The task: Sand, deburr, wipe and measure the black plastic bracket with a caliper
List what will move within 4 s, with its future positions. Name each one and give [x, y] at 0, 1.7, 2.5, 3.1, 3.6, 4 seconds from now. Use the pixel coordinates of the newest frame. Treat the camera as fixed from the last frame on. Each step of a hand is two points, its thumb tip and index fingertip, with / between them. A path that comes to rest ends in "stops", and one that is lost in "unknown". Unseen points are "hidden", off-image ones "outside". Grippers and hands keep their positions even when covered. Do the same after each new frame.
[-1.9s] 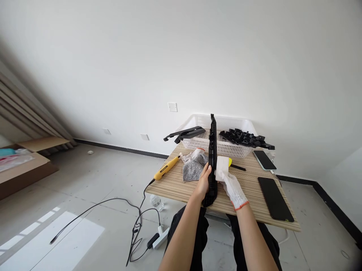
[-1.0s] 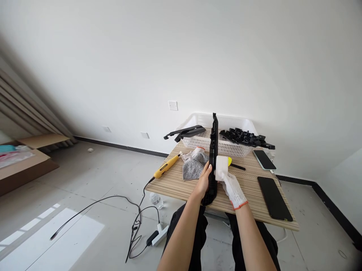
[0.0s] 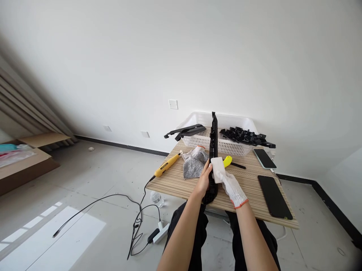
long black plastic bracket: [213, 157] [219, 149] [218, 151] [224, 151] [220, 150] [218, 149]
white and gray sanding block: [218, 169] [222, 167] [228, 160] [233, 163] [230, 161] [228, 168]
left hand: [211, 164]/[212, 157] [222, 187]/[215, 167] [218, 189]/[216, 171] [219, 188]/[218, 175] [219, 186]/[217, 174] [218, 183]/[214, 172]
right hand: [219, 170]/[215, 171] [218, 170]/[215, 171] [232, 167]/[235, 158] [238, 166]/[237, 160] [230, 165]/[231, 160] [229, 166]/[229, 165]

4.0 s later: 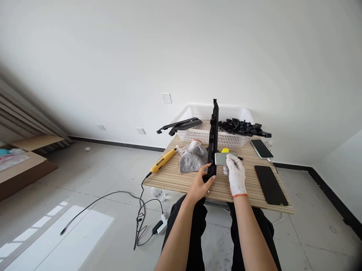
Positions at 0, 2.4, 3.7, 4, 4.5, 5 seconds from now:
right hand: [226, 158]/[225, 157] [223, 162]/[226, 150] [222, 160]/[221, 160] [222, 160]/[222, 160] [222, 160]/[222, 162] [221, 160]/[224, 165]

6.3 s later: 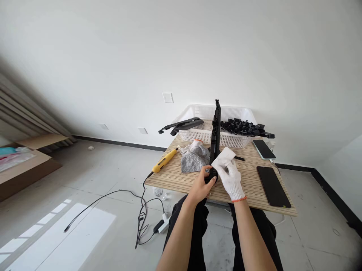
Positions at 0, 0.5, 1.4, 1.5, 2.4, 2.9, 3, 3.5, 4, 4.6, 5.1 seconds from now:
white and gray sanding block: [223, 160] [217, 157] [228, 156] [228, 157] [217, 168] [217, 167] [214, 171] [211, 173] [209, 177] [205, 178] [209, 173]
left hand: [215, 176]/[212, 169] [215, 174]/[210, 170] [215, 175]/[210, 165] [214, 174]/[207, 167] [211, 175]/[207, 170] [213, 179]/[213, 173] [214, 180]/[214, 172] [215, 181]/[216, 170] [216, 181]/[216, 169] [215, 184]/[214, 172] [215, 180]/[215, 169]
right hand: [218, 166]/[217, 162] [218, 166]/[217, 161] [223, 163]/[226, 160] [224, 163]/[226, 161] [218, 167]/[218, 162] [216, 170]/[217, 169] [214, 172]/[213, 171] [211, 180]/[211, 174] [210, 182]/[210, 176] [207, 185]/[206, 178] [210, 179]/[210, 173]

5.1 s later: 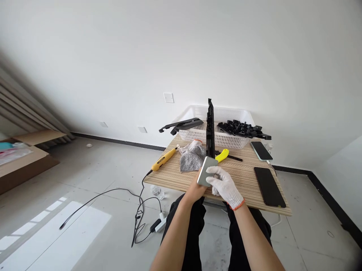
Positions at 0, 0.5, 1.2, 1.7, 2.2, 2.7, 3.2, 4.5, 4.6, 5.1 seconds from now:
white and gray sanding block: [207, 172] [206, 173] [205, 177] [206, 176] [209, 170] [222, 165] [208, 176] [208, 177] [216, 168] [213, 170]
left hand: [213, 178]/[213, 168] [212, 179]/[214, 172] [213, 180]/[213, 169] [213, 181]/[212, 168] [213, 180]/[212, 171] [214, 178]/[208, 175] [213, 181]/[212, 172] stops
right hand: [208, 177]/[208, 171] [205, 179]/[206, 173] [207, 181]/[207, 175] [209, 180]/[209, 174] [211, 176]/[211, 171] [224, 166]/[226, 160] [202, 182]/[206, 182] [204, 178]/[209, 182] [209, 173]/[213, 178] [209, 173]/[213, 180]

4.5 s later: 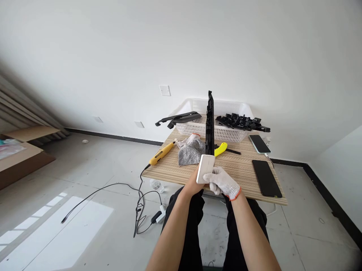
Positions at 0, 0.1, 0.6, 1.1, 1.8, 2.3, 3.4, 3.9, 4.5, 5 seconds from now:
white and gray sanding block: [205, 169] [214, 160] [209, 162] [205, 163] [226, 153] [231, 155] [232, 160] [236, 156] stops
left hand: [212, 174]/[211, 165] [212, 174]/[211, 167] [211, 175]/[210, 166] [211, 173]/[211, 166] [203, 166]/[202, 156] [210, 166]/[207, 159] [210, 166]/[206, 159] [210, 166]/[206, 160] [210, 167]/[207, 158] [204, 162]/[206, 158]
right hand: [203, 172]/[207, 175] [207, 166]/[211, 171] [207, 167]/[211, 174] [207, 167]/[211, 173] [232, 157]/[236, 150] [225, 162]/[221, 159] [218, 165]/[223, 152] [216, 165]/[216, 155] [213, 164]/[210, 163] [209, 167]/[212, 153]

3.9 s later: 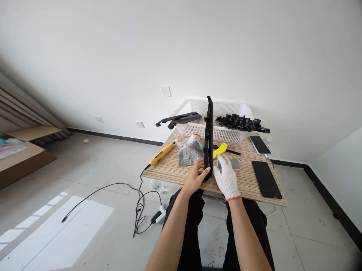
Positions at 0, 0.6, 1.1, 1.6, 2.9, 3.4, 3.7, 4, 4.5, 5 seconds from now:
long black plastic bracket: [209, 139] [209, 139] [208, 139] [209, 139] [215, 142] [217, 142] [219, 142] [221, 142] stops
yellow corded rotary tool: [162, 154] [162, 154] [162, 154] [162, 154] [162, 154] [157, 164] [178, 133] [200, 120] [201, 121] [202, 134]
left hand: [210, 167]/[206, 160] [209, 168]/[206, 159] [203, 163]/[205, 158] [197, 160]/[206, 157] [152, 156]/[146, 149] [157, 170]/[154, 166] [178, 144]/[173, 134] [200, 122]/[199, 113] [201, 124]/[201, 115] [197, 139]/[201, 129]
right hand: [215, 166]/[216, 156] [212, 165]/[210, 164] [209, 168]/[212, 154] [201, 177]/[210, 156] [213, 162]/[211, 161] [213, 165]/[216, 161] unknown

